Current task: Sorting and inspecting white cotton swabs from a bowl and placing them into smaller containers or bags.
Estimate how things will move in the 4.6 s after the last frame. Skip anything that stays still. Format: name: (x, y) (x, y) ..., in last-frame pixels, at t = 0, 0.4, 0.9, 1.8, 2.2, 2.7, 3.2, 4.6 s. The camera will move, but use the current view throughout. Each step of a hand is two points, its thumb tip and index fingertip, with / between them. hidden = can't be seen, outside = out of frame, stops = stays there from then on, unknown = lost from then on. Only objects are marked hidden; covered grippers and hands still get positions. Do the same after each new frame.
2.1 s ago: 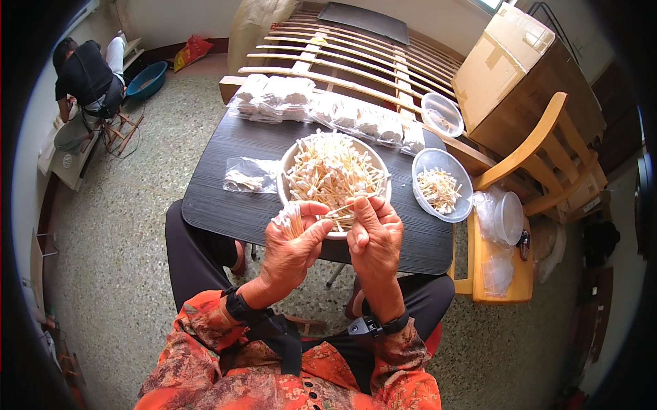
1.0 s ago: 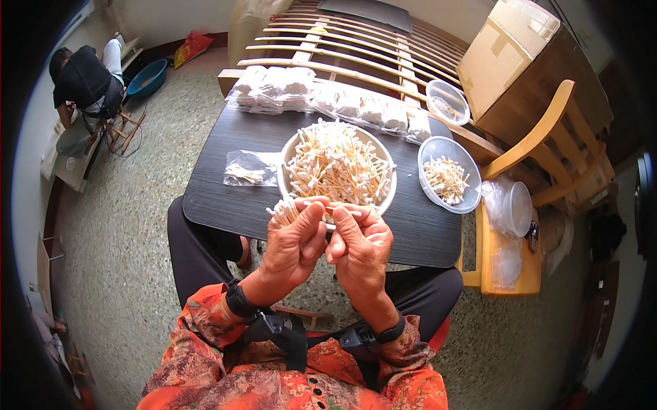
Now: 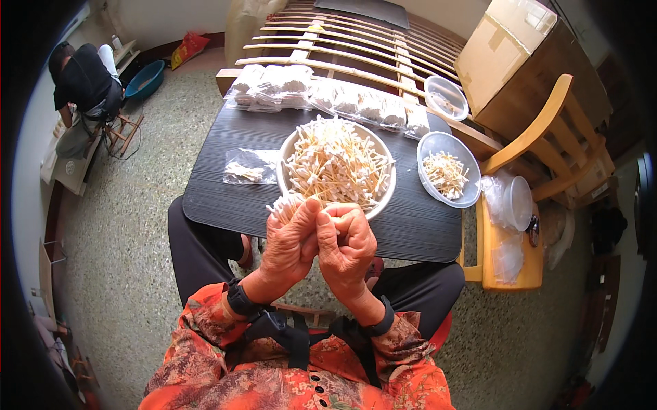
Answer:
bundle of cotton swabs: (286, 208) (278, 201) (273, 203) (276, 198) (283, 196) (292, 203) stops
single cotton swab: hidden hidden hidden (345, 189) (354, 175) (351, 180) (345, 190) (337, 202)
left hand: (308, 199)/(312, 217) (290, 185)/(296, 207) (276, 179)/(292, 191) (292, 184)/(305, 195) (308, 189)/(319, 190) (329, 199)/(331, 195) (332, 203)/(330, 189) (313, 195)/(327, 197)
right hand: (319, 218)/(328, 229) (329, 212)/(332, 211) (335, 204)/(341, 196) (346, 191)/(347, 184) (369, 176)/(371, 170) (390, 178)/(389, 182) (380, 185)/(375, 189) (339, 206)/(342, 200)

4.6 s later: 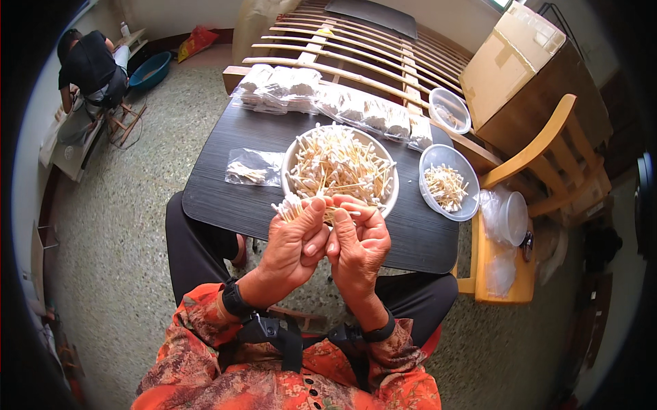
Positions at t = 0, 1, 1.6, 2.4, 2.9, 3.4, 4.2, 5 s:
bundle of cotton swabs: (292, 209) (290, 214) (280, 203) (282, 201) (280, 205) (287, 204) (289, 204) (278, 200)
single cotton swab: hidden hidden (345, 186) (355, 184) (330, 201) (334, 211) (325, 217) hidden
left hand: (317, 200)/(330, 203) (312, 202)/(326, 215) (277, 177)/(293, 198) (313, 192)/(321, 191) (323, 203)/(326, 194) (306, 189)/(311, 214) (306, 193)/(317, 207) (281, 178)/(300, 190)
right hand: (342, 213)/(344, 207) (336, 217)/(338, 218) (361, 191)/(367, 184) (387, 183)/(380, 184) (352, 198)/(338, 205) (327, 213)/(331, 210) (318, 223)/(326, 220) (349, 196)/(353, 192)

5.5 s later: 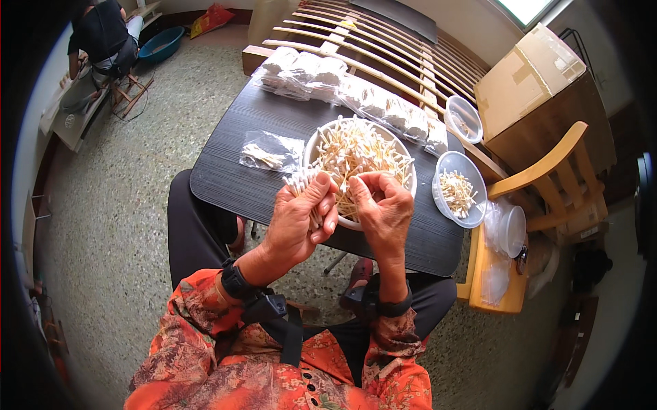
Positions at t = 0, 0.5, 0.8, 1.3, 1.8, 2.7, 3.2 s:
bundle of cotton swabs: (304, 187) (311, 196) (307, 199) (308, 195) (312, 195) (303, 195) (322, 196)
single cotton swab: hidden (364, 189) (357, 193) (359, 199) (355, 206) hidden hidden
left hand: (320, 174)/(334, 191) (354, 199)/(352, 191) (348, 203)/(348, 192) (334, 185)/(345, 195) (330, 184)/(344, 197) (312, 173)/(325, 188) (345, 195)/(351, 206)
right hand: (356, 181)/(361, 184) (394, 181)/(391, 179) (383, 186)/(375, 191) (360, 197)/(357, 197) (341, 211)/(351, 210) (372, 197)/(378, 197) (352, 197)/(358, 194)

